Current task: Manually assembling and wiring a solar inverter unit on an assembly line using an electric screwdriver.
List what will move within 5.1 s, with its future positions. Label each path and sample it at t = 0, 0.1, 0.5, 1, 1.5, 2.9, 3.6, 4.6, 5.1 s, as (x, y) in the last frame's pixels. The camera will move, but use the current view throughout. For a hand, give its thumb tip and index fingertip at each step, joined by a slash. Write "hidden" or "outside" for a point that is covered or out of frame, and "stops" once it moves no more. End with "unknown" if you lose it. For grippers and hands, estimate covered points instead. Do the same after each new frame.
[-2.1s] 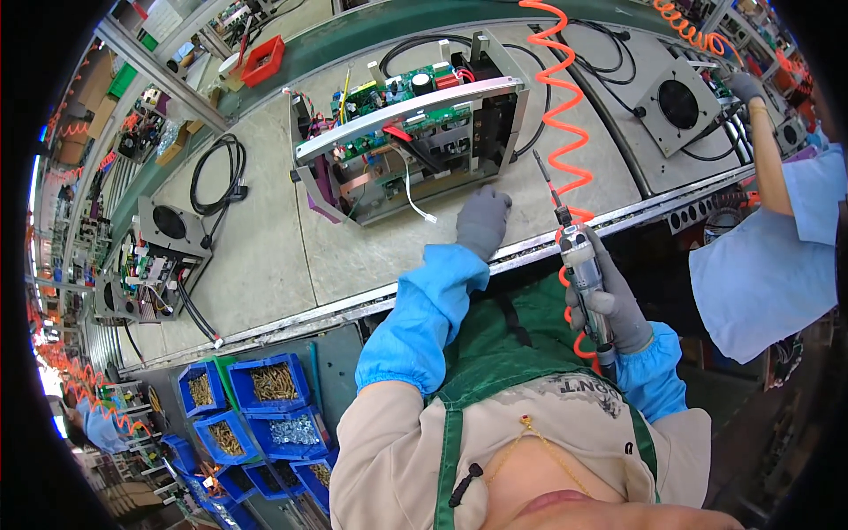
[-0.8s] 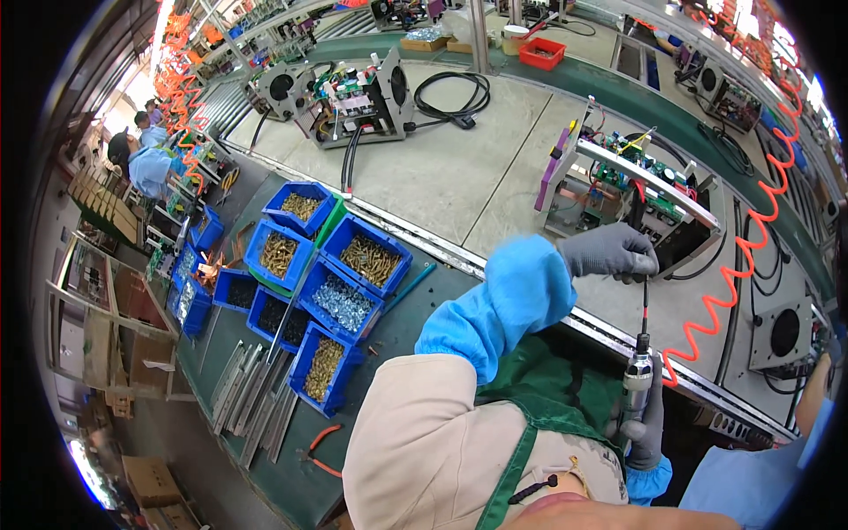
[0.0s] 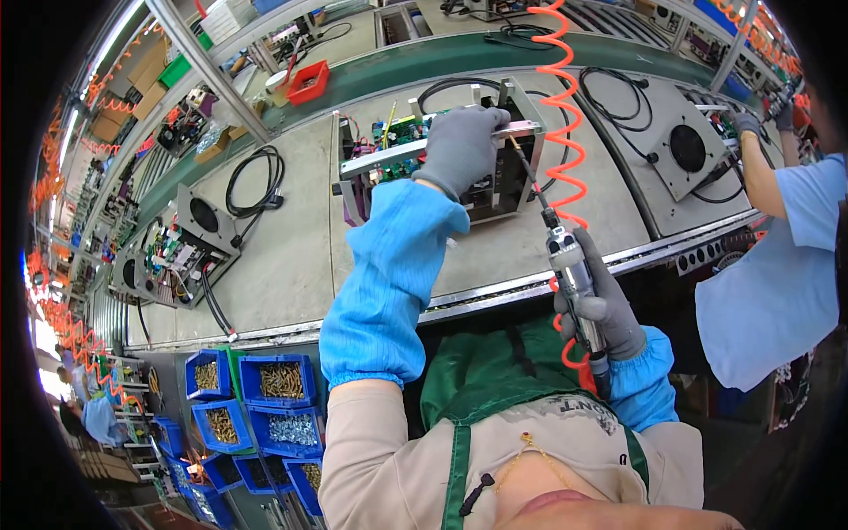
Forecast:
silver power screwdriver: (571, 269) (568, 269) (579, 258) (565, 258) (598, 236) (607, 241) (604, 236) (598, 239) (596, 241)
open inverter unit with purple panel: (431, 162) (431, 162) (431, 162) (431, 162) (452, 170) (470, 158) stops
brass screw: (513, 140) (504, 140) (509, 136) (505, 140) (519, 133) (542, 133) (543, 132) (537, 133) (536, 135)
left hand: (493, 139)/(504, 120) (491, 137)/(503, 122) (494, 133)/(506, 118) (349, 197)/(317, 173) (387, 214)/(357, 188) (268, 417)/(263, 418) (467, 163)/(477, 145) (518, 125)/(527, 117) (516, 124)/(525, 117)
right hand: (580, 311)/(576, 233) (574, 307)/(569, 230) (602, 265)/(573, 221) (583, 270)/(564, 212) (624, 234)/(589, 203) (628, 252)/(603, 202) (621, 260)/(596, 208) (617, 268)/(592, 212) (614, 268)/(591, 214)

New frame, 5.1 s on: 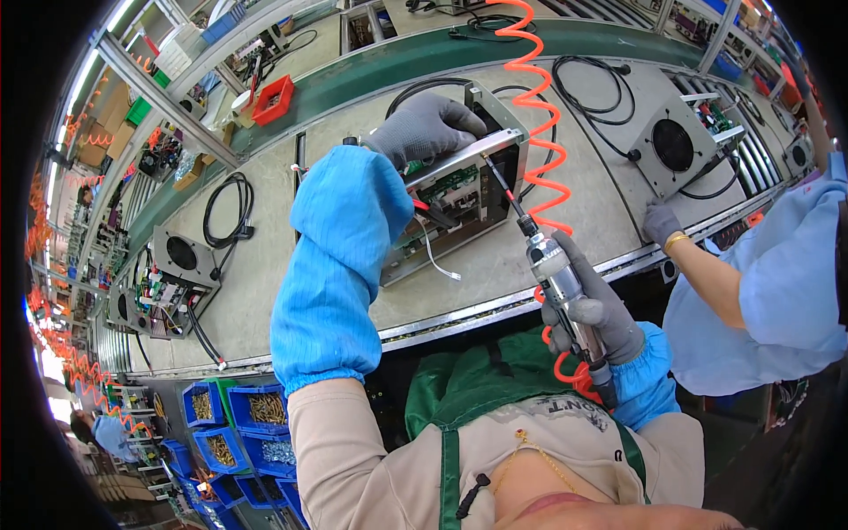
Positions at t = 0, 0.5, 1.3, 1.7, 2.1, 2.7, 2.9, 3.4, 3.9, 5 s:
silver power screwdriver: (556, 276) (556, 279) (556, 277) (556, 277) (563, 277) (558, 281) (555, 277) (550, 282) (550, 284) (525, 296)
left hand: (469, 144)/(481, 132) (475, 158)/(480, 133) (481, 142)/(486, 131) (477, 152)/(484, 133) (470, 159)/(485, 131) (473, 155)/(488, 134) (471, 154)/(488, 133) (534, 152)/(497, 145) (532, 150)/(500, 141) (362, 307)/(342, 287)
right hand: (571, 312)/(555, 240) (569, 314)/(555, 241) (569, 315)/(556, 242) (565, 314)/(556, 241) (572, 312)/(555, 235) (565, 321)/(555, 240) (564, 321)/(551, 239) (557, 322)/(548, 243) (554, 320)/(541, 242) (540, 327)/(524, 256)

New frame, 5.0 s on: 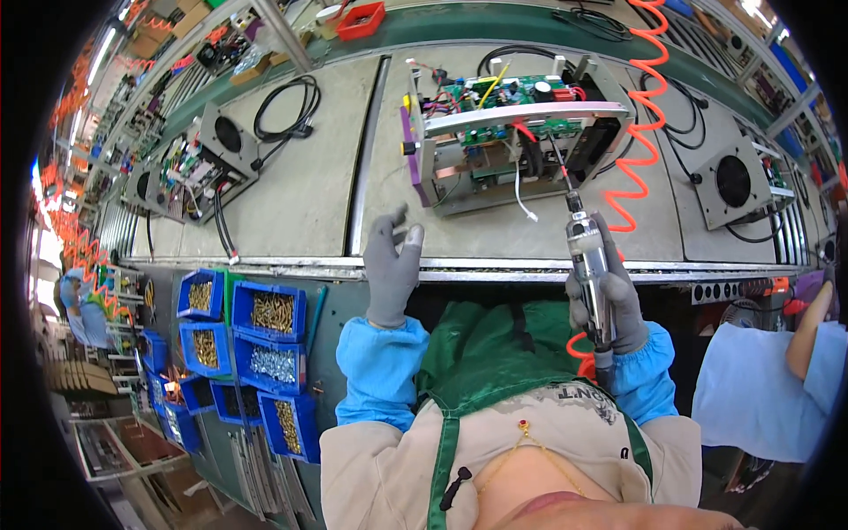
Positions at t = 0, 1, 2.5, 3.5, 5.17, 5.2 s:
silver power screwdriver: (588, 257) (608, 262) (528, 299) (520, 306) (541, 296) (540, 296)
brass screw: hidden hidden (448, 205) (418, 213) (453, 193) (455, 193)
left hand: (417, 229)/(400, 205) (284, 312)/(282, 309) (437, 200)/(452, 207) (416, 226)/(434, 210) (283, 304)/(278, 308) (283, 305)/(278, 308)
right hand: (601, 287)/(592, 223) (637, 266)/(591, 272) (534, 338)/(528, 261) (536, 348)/(516, 269) (554, 337)/(539, 259) (552, 336)/(540, 258)

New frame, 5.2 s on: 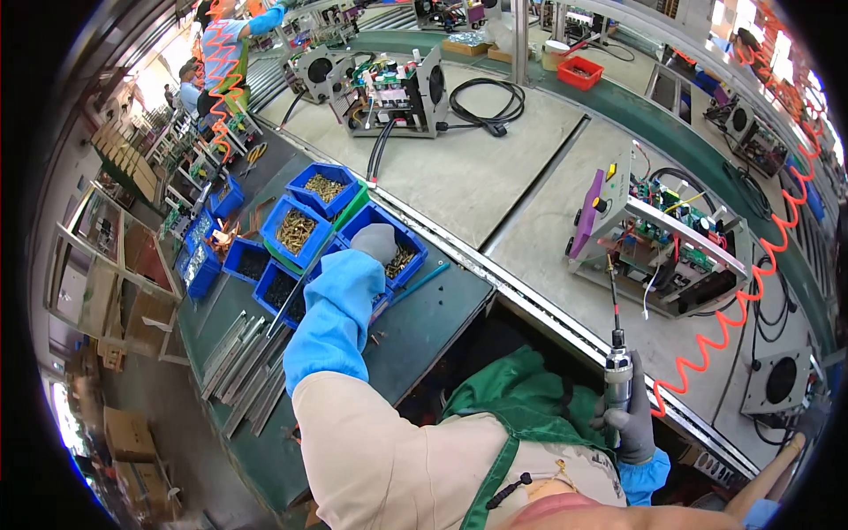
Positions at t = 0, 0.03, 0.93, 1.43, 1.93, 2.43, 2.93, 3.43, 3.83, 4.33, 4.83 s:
silver power screwdriver: (619, 382) (618, 382) (620, 384) (619, 391) (625, 378) (661, 370) (675, 378) (666, 369) (666, 351) (662, 354) (659, 355)
brass screw: (610, 262) (611, 263) (612, 262) (614, 269) (625, 249) (682, 247) (688, 242) (685, 236) stops
left hand: (393, 246)/(384, 246) (392, 246)/(384, 245) (375, 213)/(384, 208) (355, 228)/(356, 223) (355, 285)/(346, 278) (402, 227)/(408, 216) (696, 223)/(697, 218) (684, 215)/(685, 213) (684, 213)/(685, 212) (675, 221)/(677, 221) (668, 220)/(671, 222)
right hand: (611, 418)/(631, 354) (611, 416)/(632, 353) (612, 412)/(636, 357) (612, 418)/(636, 362) (611, 418)/(636, 352) (643, 399)/(676, 345) (698, 392)/(681, 358) (667, 385)/(684, 339) (677, 365)/(680, 327) (659, 381)/(670, 339) (656, 386)/(666, 342)

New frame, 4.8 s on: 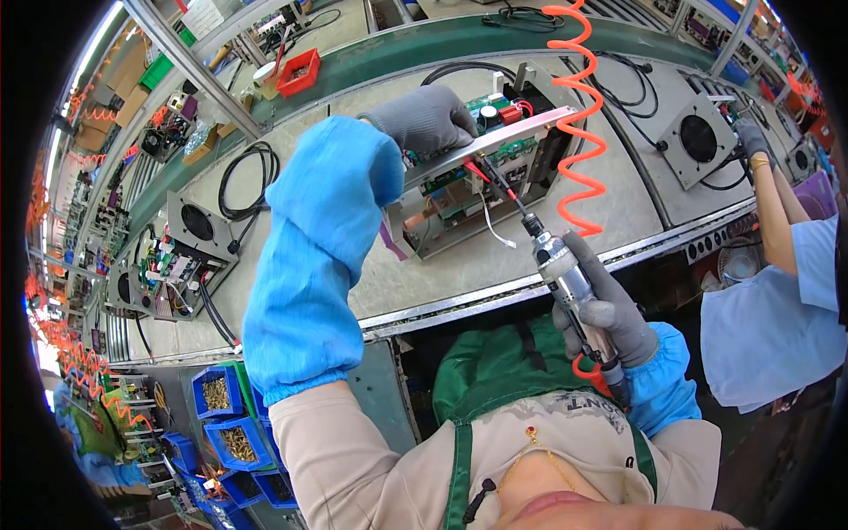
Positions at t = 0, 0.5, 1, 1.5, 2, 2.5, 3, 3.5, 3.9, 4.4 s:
silver power screwdriver: (564, 274) (555, 279) (553, 280) (553, 278) (560, 276) (595, 257) (624, 219) (603, 230) (591, 282) (559, 330)
left hand: (461, 142)/(466, 137) (467, 170)/(463, 139) (462, 167)/(466, 138) (456, 165)/(465, 137) (452, 171)/(459, 133) (362, 260)/(343, 242) (341, 221)/(330, 213) (328, 374)/(309, 367) (344, 484)/(336, 482) (335, 480)/(332, 477)
right hand: (586, 317)/(563, 245) (572, 321)/(556, 245) (562, 323)/(553, 245) (561, 319)/(553, 241) (578, 315)/(560, 243) (603, 268)/(595, 247) (625, 202)/(621, 198) (614, 241)/(607, 225) (606, 290)/(589, 278) (578, 335)/(546, 337)

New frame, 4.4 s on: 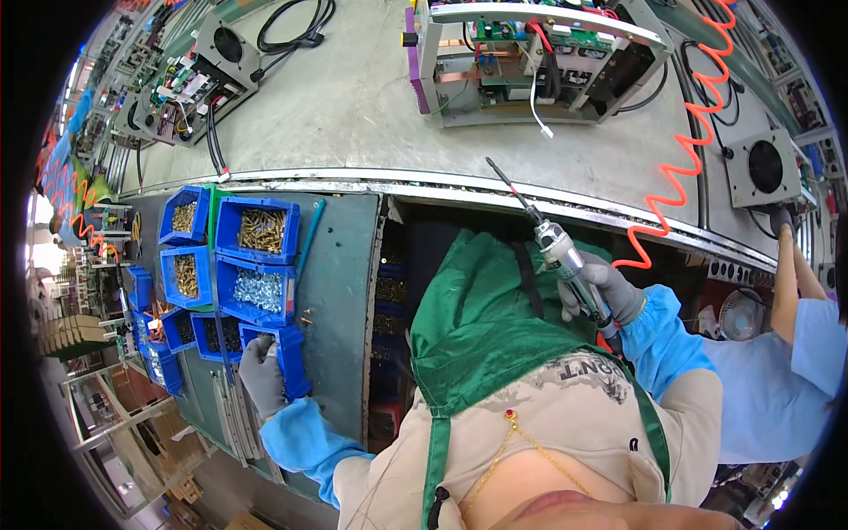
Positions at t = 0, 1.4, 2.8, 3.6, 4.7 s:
silver power screwdriver: (567, 260) (537, 270) (557, 245) (543, 249) (499, 224)
short brass screw: hidden (467, 163) (500, 128) (487, 140) (466, 114)
thin green ground wire: (454, 97) (454, 97) (464, 77) (475, 105) (451, 96)
left hand: (270, 345)/(268, 341) (453, 159)/(462, 147) (461, 111)/(457, 81) (478, 123)/(478, 125) (457, 106)/(452, 101)
right hand: (588, 271)/(549, 263) (540, 313)/(536, 238) (562, 291)/(557, 216) (545, 288)/(543, 219) (484, 253)/(503, 190)

